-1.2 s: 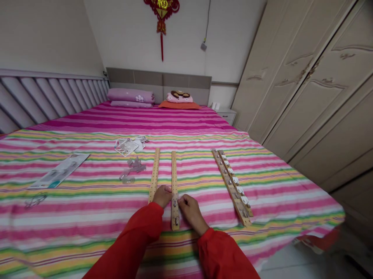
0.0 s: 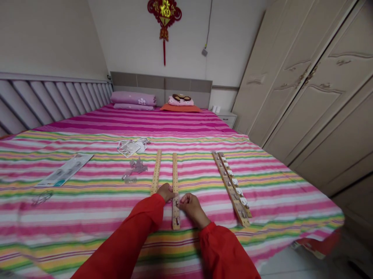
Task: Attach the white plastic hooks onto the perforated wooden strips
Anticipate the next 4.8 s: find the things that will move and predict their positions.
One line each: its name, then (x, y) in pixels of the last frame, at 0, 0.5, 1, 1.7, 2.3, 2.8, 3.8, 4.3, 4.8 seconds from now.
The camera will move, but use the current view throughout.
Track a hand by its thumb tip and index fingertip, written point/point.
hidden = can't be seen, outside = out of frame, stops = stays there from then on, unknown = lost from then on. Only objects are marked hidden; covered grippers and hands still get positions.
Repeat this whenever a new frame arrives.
translucent plastic adhesive hook: (132, 180) (132, 180) (131, 179) (140, 187) (175, 196) (176, 188) stops
left hand: (177, 194)/(172, 190) (171, 190)/(169, 188) (127, 181)/(125, 175) (137, 188)/(135, 188) (174, 195)/(175, 192) (175, 184)/(172, 183) (172, 185)/(171, 183) (174, 189)/(175, 185) (175, 190)/(178, 185)
right hand: (176, 204)/(184, 202) (180, 201)/(187, 203) (180, 200)/(186, 204) (180, 200)/(186, 204) (180, 194)/(180, 197) (179, 186)/(180, 188) (177, 187)/(180, 187) (178, 189)/(173, 184) unknown

